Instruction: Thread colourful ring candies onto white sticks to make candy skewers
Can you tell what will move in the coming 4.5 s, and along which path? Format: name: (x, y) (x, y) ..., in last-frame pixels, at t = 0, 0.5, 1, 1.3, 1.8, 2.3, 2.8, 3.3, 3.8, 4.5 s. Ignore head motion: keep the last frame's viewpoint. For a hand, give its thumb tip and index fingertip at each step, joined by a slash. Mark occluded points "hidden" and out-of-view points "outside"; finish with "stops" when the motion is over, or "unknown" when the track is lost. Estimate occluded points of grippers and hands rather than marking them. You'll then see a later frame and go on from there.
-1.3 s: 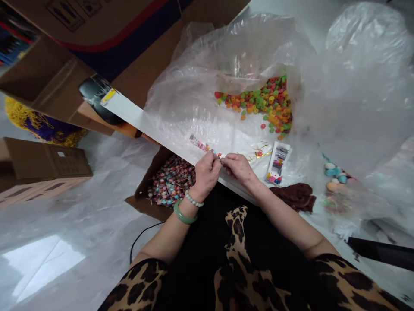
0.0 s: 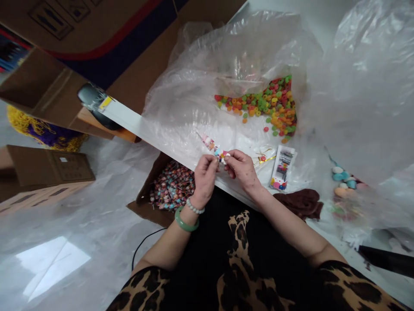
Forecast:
left hand: (215, 160)/(216, 162) (215, 154)/(218, 152) (225, 161)/(225, 157) (219, 157)/(223, 153) (223, 156)/(226, 153) (213, 149)/(221, 152) (216, 149)/(219, 154) (222, 154)/(226, 162) (222, 157)/(216, 154) (219, 160)/(220, 163)
right hand: (225, 157)/(224, 160) (225, 164)/(223, 169) (228, 166)/(228, 171) (227, 164)/(227, 169) (228, 160)/(229, 163) (227, 161)/(225, 162) (224, 163)/(225, 166) (227, 159)/(229, 162) (228, 161)/(229, 160) (227, 163)/(225, 165)

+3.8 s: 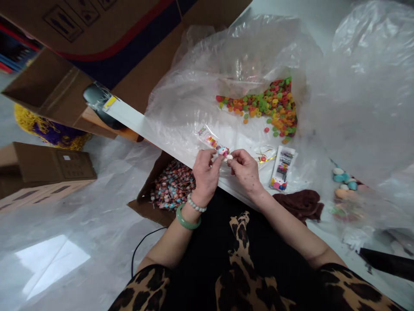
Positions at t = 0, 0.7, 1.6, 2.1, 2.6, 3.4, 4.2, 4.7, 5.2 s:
candy skewer in clear printed wrapper: (218, 147) (216, 149) (221, 148) (227, 149) (220, 146) (215, 151) (220, 161) (217, 168) (224, 171)
left hand: (224, 156)/(218, 152) (221, 159)/(221, 162) (219, 155)/(217, 158) (221, 160)/(221, 165) (220, 160)/(224, 162) (219, 160)/(219, 163) (225, 176)/(220, 182) (224, 166)/(226, 163) (237, 176)/(236, 170)
right hand: (229, 160)/(231, 159) (228, 162)/(227, 164) (229, 157)/(227, 158) (234, 157)/(232, 159) (225, 160)/(228, 161) (228, 167)/(227, 164) (236, 175)/(234, 173) (232, 185)/(236, 191) (236, 189)/(239, 191)

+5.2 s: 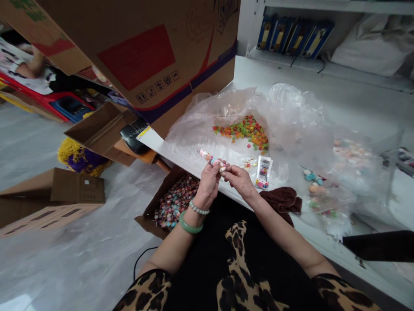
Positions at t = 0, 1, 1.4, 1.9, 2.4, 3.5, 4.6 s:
left hand: (221, 161)/(222, 162) (222, 167)/(224, 166) (221, 166)/(220, 169) (220, 169)/(219, 173) (220, 170)/(220, 173) (219, 169)/(218, 172) (219, 157)/(220, 158)
right hand: (222, 173)/(225, 177) (226, 165)/(228, 165) (225, 167)/(224, 168) (224, 169)/(224, 171) (224, 169)/(223, 168) (222, 165)/(219, 162) (218, 160)/(220, 167)

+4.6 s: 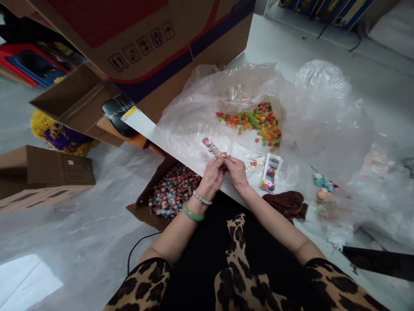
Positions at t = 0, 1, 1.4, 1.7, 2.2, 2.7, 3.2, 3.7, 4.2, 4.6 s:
left hand: (224, 154)/(224, 155) (214, 158)/(215, 161) (217, 160)/(217, 165) (222, 163)/(220, 168) (220, 158)/(220, 160) (219, 157)/(215, 152) (215, 153)/(214, 152) (214, 153)/(214, 149) (224, 162)/(221, 160) (217, 164)/(219, 155)
right hand: (223, 158)/(224, 165) (223, 165)/(223, 167) (223, 162)/(223, 168) (222, 164)/(221, 167) (223, 161)/(223, 168) (221, 159)/(222, 163) (228, 160)/(228, 166) (223, 164)/(221, 167) (223, 165)/(224, 170) (219, 172)/(218, 173)

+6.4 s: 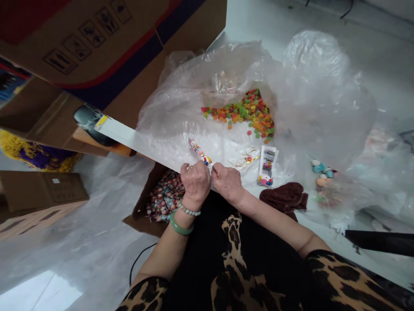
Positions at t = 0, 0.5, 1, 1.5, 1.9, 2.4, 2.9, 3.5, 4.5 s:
candy skewer in clear printed wrapper: (201, 155) (208, 151) (201, 150) (200, 153) (197, 152) (202, 155) (202, 159) (204, 162) (228, 166)
left hand: (203, 167)/(205, 171) (216, 168)/(214, 175) (216, 160)/(213, 166) (215, 165)/(214, 171) (212, 161)/(209, 165) (213, 162)/(221, 159) (213, 162)/(218, 162) (221, 173)/(220, 177) (228, 180)/(227, 189)
right hand: (214, 170)/(214, 172) (216, 167)/(216, 169) (214, 168)/(216, 173) (217, 164)/(214, 162) (215, 172)/(212, 170) (213, 168)/(216, 174) (216, 178)/(217, 175) (223, 181)/(222, 183) (226, 173)/(226, 168)

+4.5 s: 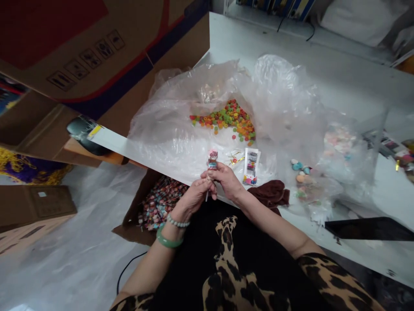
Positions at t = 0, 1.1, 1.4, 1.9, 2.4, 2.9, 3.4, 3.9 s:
candy skewer in clear printed wrapper: (212, 166) (219, 152) (219, 159) (207, 156) (197, 155) (219, 161) (219, 160) (232, 184)
gold twist tie: hidden hidden (215, 181) (209, 177) (206, 179) (211, 172) (213, 170) (215, 187)
left hand: (212, 179)/(213, 188) (214, 166)/(213, 172) (215, 171)/(213, 177) (206, 166)/(205, 175) (199, 165)/(198, 173) (215, 171)/(213, 178) (217, 168)/(214, 177) (217, 183)/(216, 188)
right hand: (210, 172)/(211, 169) (219, 172)/(216, 175) (218, 179)/(218, 181) (211, 180)/(212, 178) (209, 180)/(211, 181) (217, 172)/(210, 173) (220, 172)/(216, 174) unknown

